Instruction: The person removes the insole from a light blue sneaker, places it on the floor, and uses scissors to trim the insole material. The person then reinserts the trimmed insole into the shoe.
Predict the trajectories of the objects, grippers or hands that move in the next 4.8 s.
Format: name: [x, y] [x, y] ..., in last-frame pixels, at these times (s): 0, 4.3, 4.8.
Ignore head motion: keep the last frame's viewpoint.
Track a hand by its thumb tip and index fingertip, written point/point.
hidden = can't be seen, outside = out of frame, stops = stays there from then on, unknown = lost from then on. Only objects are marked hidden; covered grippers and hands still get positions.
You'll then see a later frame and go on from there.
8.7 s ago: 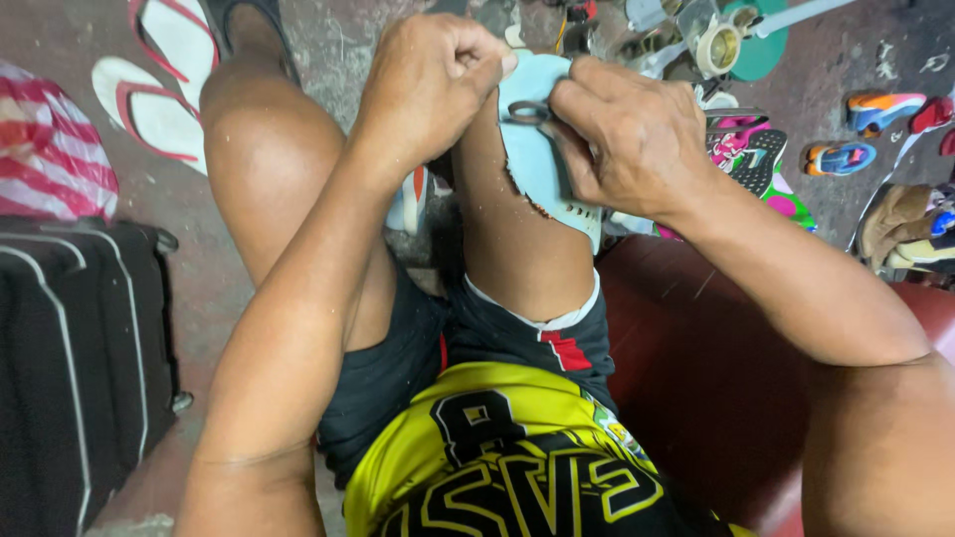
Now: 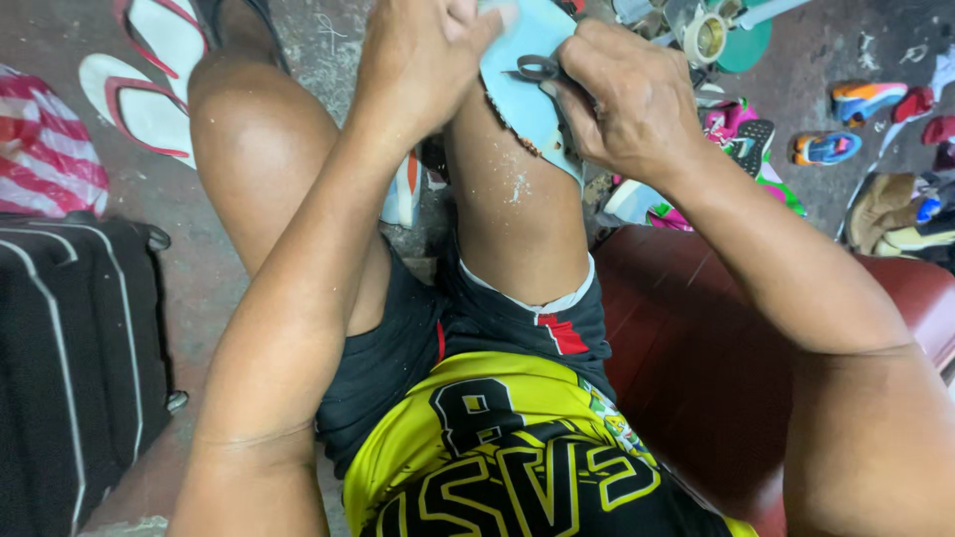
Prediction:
dark metal scissors: [597, 81] [658, 93] [667, 114]
right hand: [560, 87]/[585, 78] [603, 113]/[622, 104] [611, 134]/[625, 122]

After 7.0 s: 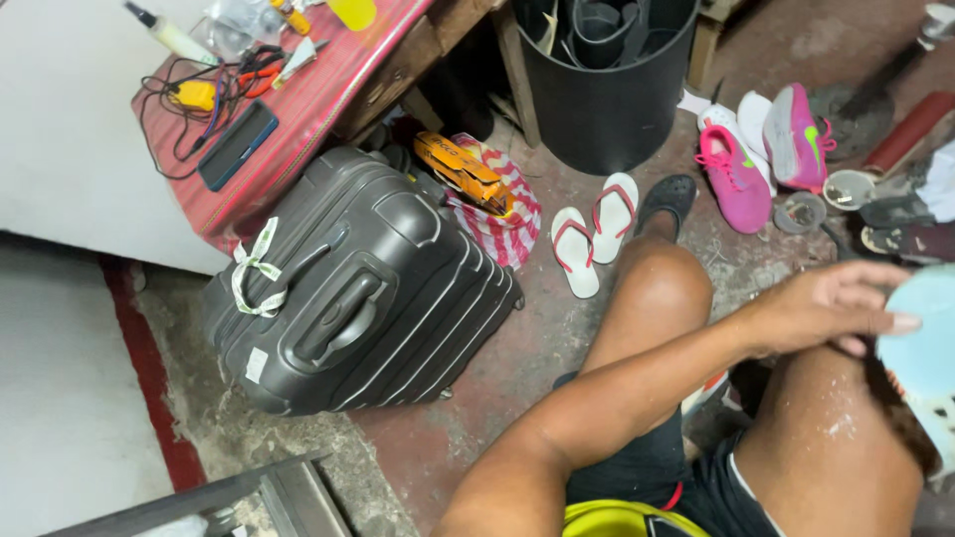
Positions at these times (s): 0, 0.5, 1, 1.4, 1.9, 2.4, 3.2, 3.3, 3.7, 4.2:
light blue perforated insole piece: [925, 351] outside outside outside outside outside outside outside outside outside
left hand: [918, 319]/[930, 280] [927, 351]/[952, 306] outside outside outside outside outside outside outside outside/[946, 338]

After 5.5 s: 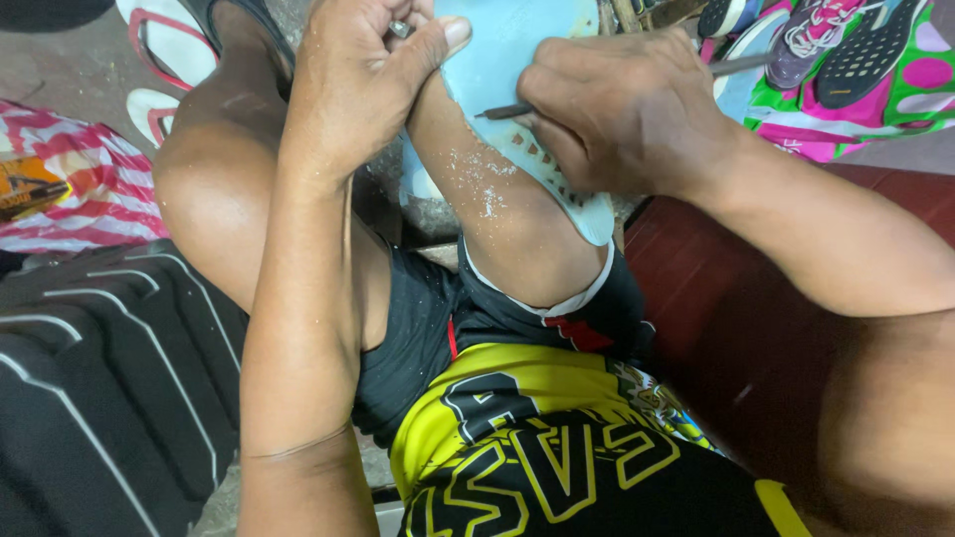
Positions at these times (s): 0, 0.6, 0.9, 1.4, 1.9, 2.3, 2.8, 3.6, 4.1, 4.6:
light blue perforated insole piece: [510, 82] [515, 76] [493, 74] [479, 85] [462, 80] [469, 105] [449, 84] [483, 184] [471, 202] [459, 211]
dark metal scissors: [619, 90] [627, 123] [603, 62] [604, 102] [557, 37] [552, 21] outside [585, 96] [598, 88] [603, 90]
left hand: [458, 29]/[437, 25] [451, 38]/outside [434, 21]/[437, 11] [422, 25]/[421, 23] [385, 52]/[389, 66] [396, 67]/[391, 94] [336, 20]/[360, 25] [458, 139]/[410, 52] [459, 144]/[400, 36] [445, 144]/[401, 60]
right hand: [538, 122]/[557, 109] [553, 158]/[569, 142] [533, 75]/[557, 65] [502, 125]/[525, 115] [492, 51]/[513, 25] [475, 57]/[501, 28] [510, 8]/outside [518, 110]/[551, 87] [514, 106]/[529, 83] [520, 124]/[534, 96]

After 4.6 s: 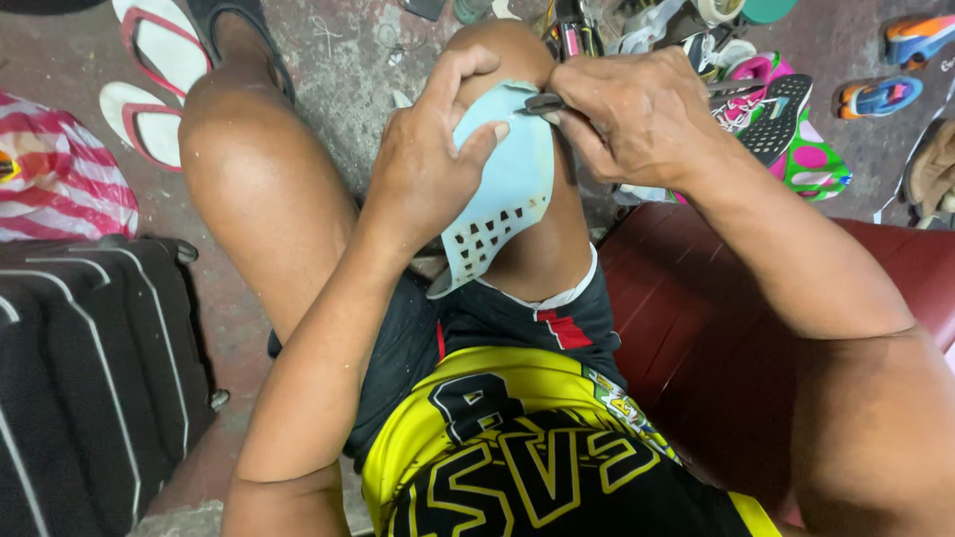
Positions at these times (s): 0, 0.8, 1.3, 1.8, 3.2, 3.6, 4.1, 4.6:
light blue perforated insole piece: [504, 182] [500, 164] [502, 166] [500, 161] [501, 174] [497, 168] [503, 168] [486, 172]
dark metal scissors: [627, 97] [634, 92] [628, 102] [637, 98] [602, 122] [588, 117] [593, 103] [577, 130]
left hand: [500, 124]/[481, 49] [506, 70]/[488, 65] [506, 76]/[489, 73] [504, 79]/[488, 70] [484, 80]/[475, 81] [485, 124]/[461, 73] [483, 132]/[461, 76] [482, 123]/[446, 75]
right hand: [555, 120]/[573, 97] [563, 117]/[576, 100] [567, 106]/[580, 95] [564, 121]/[576, 111] [542, 118]/[566, 108] [547, 108]/[563, 98] [543, 107]/[566, 97] [530, 126]/[539, 105]

